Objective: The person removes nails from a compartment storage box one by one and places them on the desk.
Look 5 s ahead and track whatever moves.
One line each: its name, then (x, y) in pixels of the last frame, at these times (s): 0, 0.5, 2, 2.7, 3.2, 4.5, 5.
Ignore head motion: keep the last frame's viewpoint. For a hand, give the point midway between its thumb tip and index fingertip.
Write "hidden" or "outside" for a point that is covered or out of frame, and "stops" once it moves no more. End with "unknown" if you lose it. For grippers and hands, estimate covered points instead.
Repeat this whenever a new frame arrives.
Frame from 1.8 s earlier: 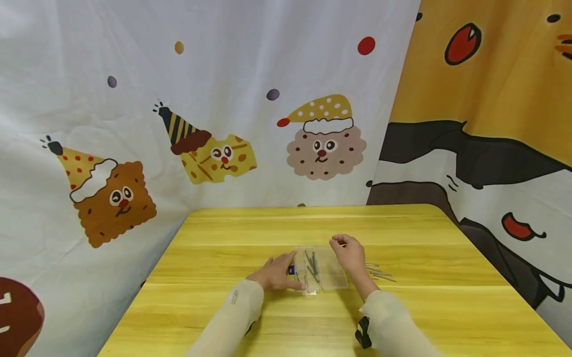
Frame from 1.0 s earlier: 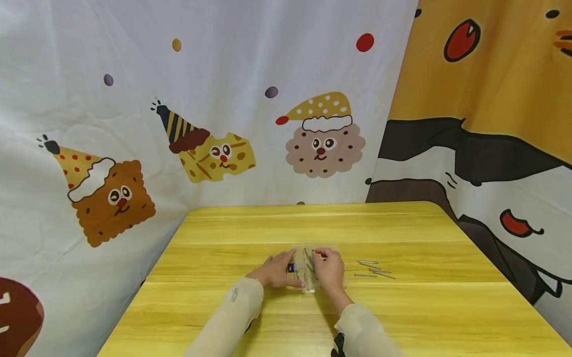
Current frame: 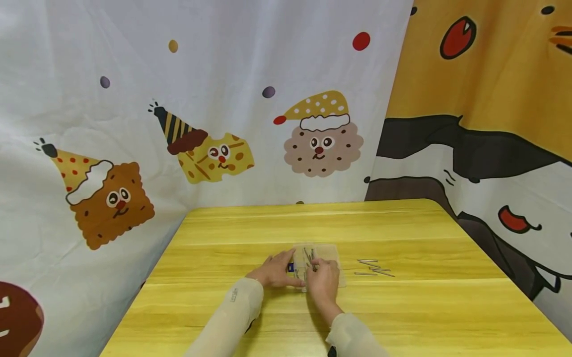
thin metal nail: hidden hidden hidden hidden (313, 264) (319, 258) (333, 257)
right hand: (312, 268) (311, 269) (311, 273) (312, 272) (316, 267) (321, 261) (337, 261)

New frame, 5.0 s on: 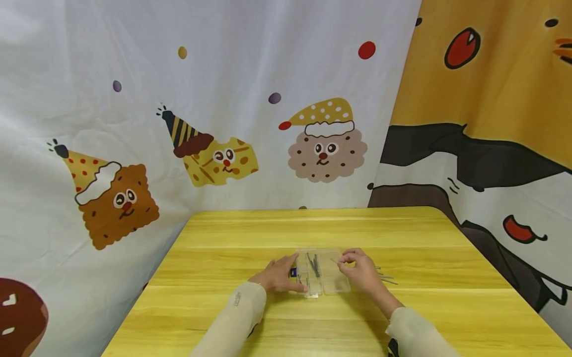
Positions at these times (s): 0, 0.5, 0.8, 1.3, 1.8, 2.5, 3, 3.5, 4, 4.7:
thin metal nail: (336, 262) (358, 264) (366, 268) (368, 280) stops
right hand: (340, 266) (362, 268) (369, 274) (373, 283) (374, 286) (376, 272) (368, 262) (352, 252) (339, 248) (323, 255)

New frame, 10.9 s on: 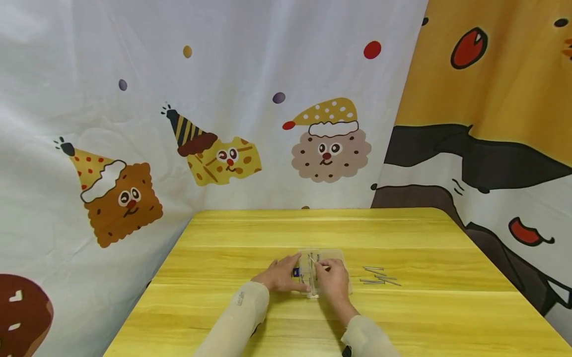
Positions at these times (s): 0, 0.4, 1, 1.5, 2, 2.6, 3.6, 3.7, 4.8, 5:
thin metal nail: (317, 263) (320, 264) (337, 265) (346, 270) (357, 273) (369, 280) stops
right hand: (318, 266) (320, 268) (341, 268) (352, 274) (365, 277) (377, 284) (376, 285) (375, 284) (350, 254) (344, 252)

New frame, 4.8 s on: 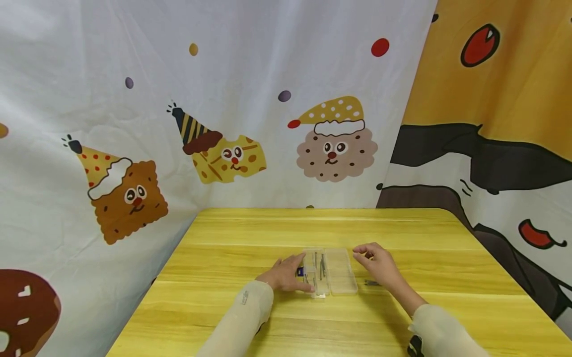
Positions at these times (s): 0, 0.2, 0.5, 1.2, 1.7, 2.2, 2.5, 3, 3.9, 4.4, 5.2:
right hand: (355, 254) (350, 252) (343, 250) (333, 252) (326, 256) (324, 262) (323, 265) (322, 269) (322, 273) stops

